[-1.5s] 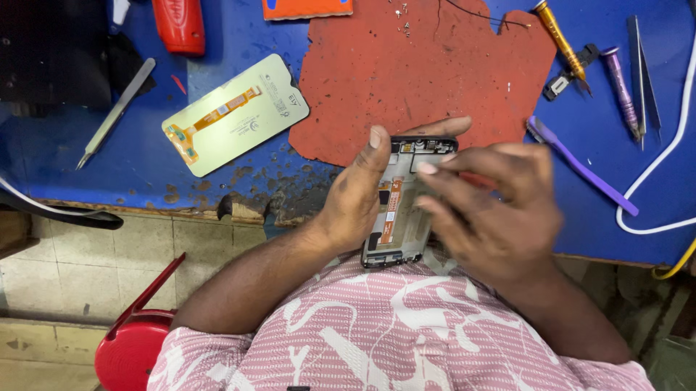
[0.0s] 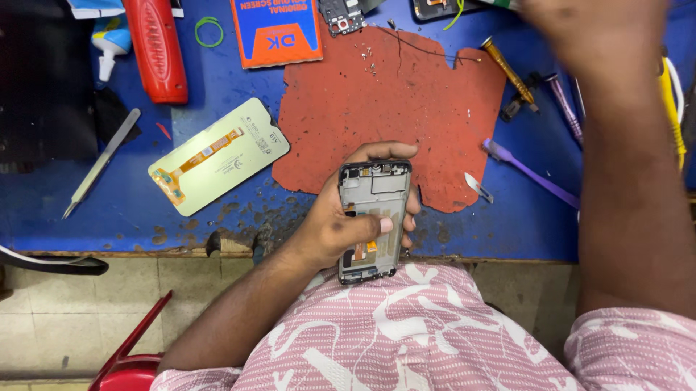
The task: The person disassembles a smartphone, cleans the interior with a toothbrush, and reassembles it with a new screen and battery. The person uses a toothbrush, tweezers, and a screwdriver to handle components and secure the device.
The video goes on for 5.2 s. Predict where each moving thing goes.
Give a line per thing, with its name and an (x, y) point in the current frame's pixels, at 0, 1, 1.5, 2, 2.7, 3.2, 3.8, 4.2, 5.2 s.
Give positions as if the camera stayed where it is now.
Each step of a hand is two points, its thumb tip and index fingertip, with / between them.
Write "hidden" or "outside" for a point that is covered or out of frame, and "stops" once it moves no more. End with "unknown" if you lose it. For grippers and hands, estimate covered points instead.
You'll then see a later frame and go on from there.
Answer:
phone motherboard with copper shield: hidden (456, 200) (385, 184) (387, 184) (385, 187) (381, 188) (380, 186) (384, 189) (386, 187)
left hand: (385, 227)/(409, 152) (378, 229)/(383, 168) (386, 223)/(385, 166) (389, 225)/(388, 170) (392, 226)/(392, 172) (392, 227)/(392, 174) (391, 223)/(389, 175) (387, 191)/(406, 175) (396, 193)/(413, 189)
right hand: outside (475, 238)/(467, 197) (399, 210)/(406, 185) (399, 213)/(407, 187) (395, 212)/(399, 188) (388, 221)/(385, 191) (395, 218)/(387, 197) (414, 205)/(400, 194) (420, 172)/(412, 160)

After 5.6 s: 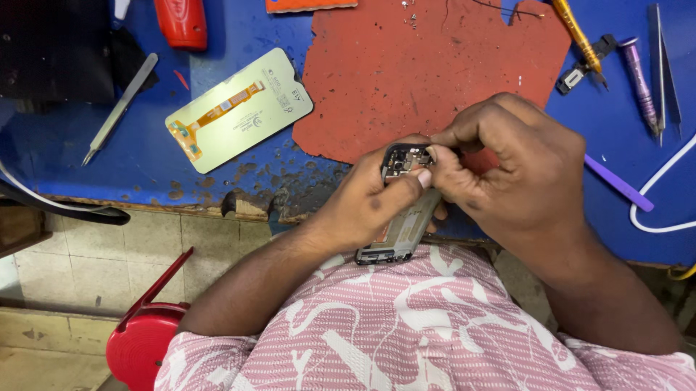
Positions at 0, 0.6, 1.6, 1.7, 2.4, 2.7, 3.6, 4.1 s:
opened smartphone chassis: (402, 205) (402, 196) (414, 184) (412, 175) (411, 159) stops
phone motherboard with copper shield: (412, 166) (413, 152) (411, 137) (401, 130) (388, 121) (386, 119) (390, 122) (390, 123)
left hand: (427, 177)/(444, 170) (405, 149)/(449, 132) (362, 128)/(441, 91) (349, 130)/(426, 75) (342, 146)/(389, 57) (338, 150)/(390, 62) (349, 155)/(395, 69) (351, 155)/(395, 69)
right hand: (432, 145)/(453, 141) (458, 150)/(463, 143) (411, 195)/(423, 183) (422, 205)/(431, 189) (414, 182)/(421, 163) (416, 176)/(451, 150) (403, 180)/(404, 154) (401, 181)/(403, 156)

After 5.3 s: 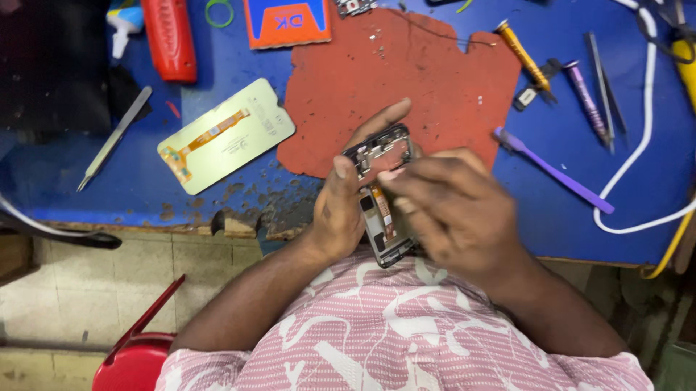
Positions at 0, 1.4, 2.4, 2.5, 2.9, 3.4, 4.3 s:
opened smartphone chassis: (389, 195) (380, 190) (386, 195) (386, 195) (412, 167) stops
phone motherboard with copper shield: (381, 155) (368, 146) (376, 158) (376, 159) (411, 125) stops
left hand: (334, 166)/(397, 115) (307, 145)/(397, 107) (317, 161)/(411, 115) (317, 160)/(411, 111) (396, 205)/(395, 142) (393, 189)/(405, 157) (395, 168)/(410, 153)
right hand: (399, 201)/(392, 178) (395, 253)/(387, 206) (386, 232)/(382, 215) (385, 231)/(381, 214) (406, 207)/(404, 186) stops

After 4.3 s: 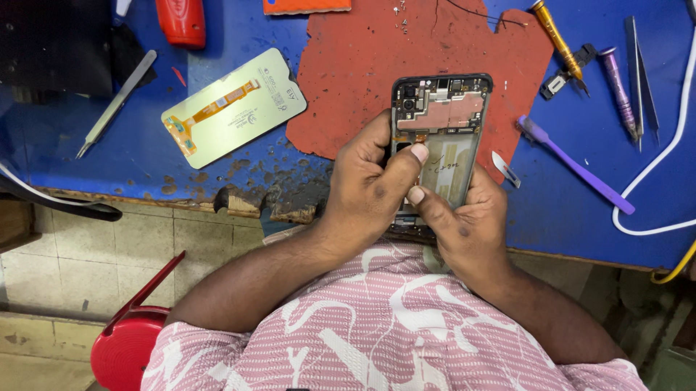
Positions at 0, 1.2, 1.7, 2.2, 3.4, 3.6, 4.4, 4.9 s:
opened smartphone chassis: (436, 155) (437, 157) (437, 171) (434, 175) (438, 179) (437, 179) (458, 173) (461, 174)
phone motherboard with copper shield: (440, 106) (442, 108) (450, 128) (447, 131) (461, 142) (459, 143) (470, 136) (474, 139)
left hand: (416, 149)/(433, 135) (416, 141)/(429, 133) (427, 156)/(435, 151) (427, 156)/(430, 145) (440, 170)/(423, 183) (439, 168)/(426, 178) (445, 167)/(441, 162) (450, 172)/(444, 156)
right hand: (418, 190)/(420, 168) (420, 195)/(424, 163) (453, 164)/(441, 153) (443, 159)/(427, 146) (449, 161)/(488, 118) (447, 160)/(484, 114) (461, 153)/(469, 148) (459, 149)/(489, 119)

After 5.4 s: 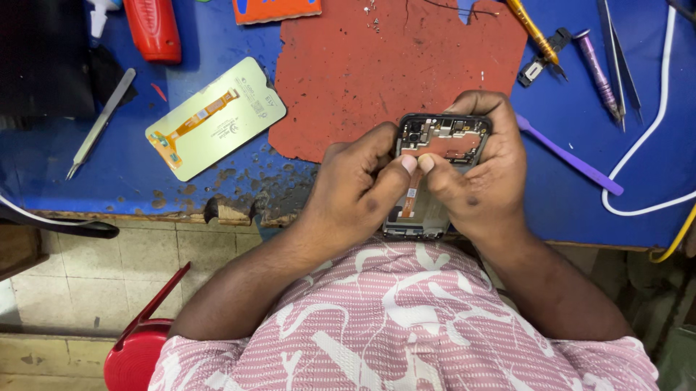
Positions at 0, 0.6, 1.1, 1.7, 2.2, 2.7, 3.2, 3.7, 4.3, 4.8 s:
opened smartphone chassis: (431, 176) (433, 187) (404, 125) (402, 147) (399, 137) (402, 138) (397, 140) (395, 144) (396, 203) (388, 199)
phone motherboard with copper shield: (442, 141) (431, 140) (378, 84) (368, 112) (356, 108) (358, 108) (354, 110) (351, 113) (372, 161) (377, 175)
silver phone battery with yellow edge: hidden hidden hidden hidden hidden outside (627, 41) (558, 119) (487, 151) (472, 153)
left hand: (408, 160)/(402, 169) (412, 161)/(425, 155) (367, 117)/(384, 119) (374, 127)/(387, 115) (360, 118)/(373, 101) (360, 122)/(374, 100) (357, 121)/(369, 100) (354, 125)/(365, 102) (370, 173)/(401, 156) (372, 194)/(408, 142)
right hand: (425, 154)/(455, 120) (424, 165)/(438, 102) (418, 173)/(428, 117) (416, 185)/(421, 134) outside outside outside/(593, 5) (636, 125)/(542, 47) (469, 186)/(487, 125) (446, 192)/(460, 129)

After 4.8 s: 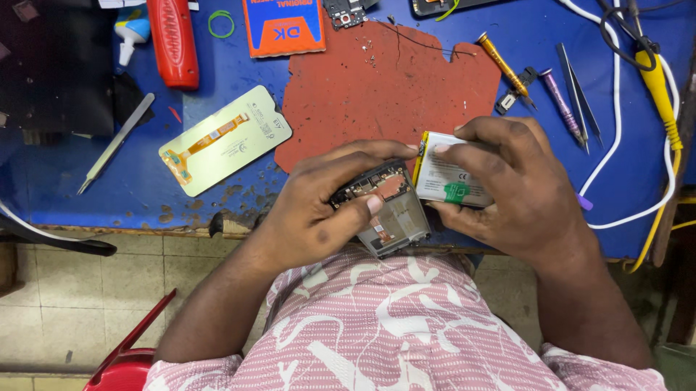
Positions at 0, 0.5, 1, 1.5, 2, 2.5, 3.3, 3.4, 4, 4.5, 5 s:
opened smartphone chassis: (383, 210) (379, 173) (387, 160) (390, 161) (383, 158) (393, 159) (390, 183) stops
phone motherboard with copper shield: (372, 188) (347, 145) (356, 134) (360, 137) (350, 130) (351, 132) (379, 148) stops
silver phone battery with yellow edge: (455, 171) (467, 161) (406, 169) (404, 169) (403, 170) (406, 175) (397, 205) stops
left hand: (368, 205)/(399, 159) (357, 153)/(368, 137) (359, 144)/(370, 129) (361, 150)/(371, 132) (353, 145)/(365, 126) (359, 148)/(371, 118) (400, 187)/(410, 153) (401, 188)/(410, 170) (398, 189)/(407, 150) (398, 187)/(407, 167) (399, 188)/(409, 154)
right hand: (433, 206)/(444, 148) (434, 197)/(449, 132) (378, 213)/(397, 158) (377, 213)/(393, 159) (437, 171)/(445, 128) (438, 178)/(433, 164) (426, 173)/(406, 155) (428, 176)/(404, 157) (418, 173)/(398, 159) (419, 174)/(399, 155) (422, 172)/(405, 156)

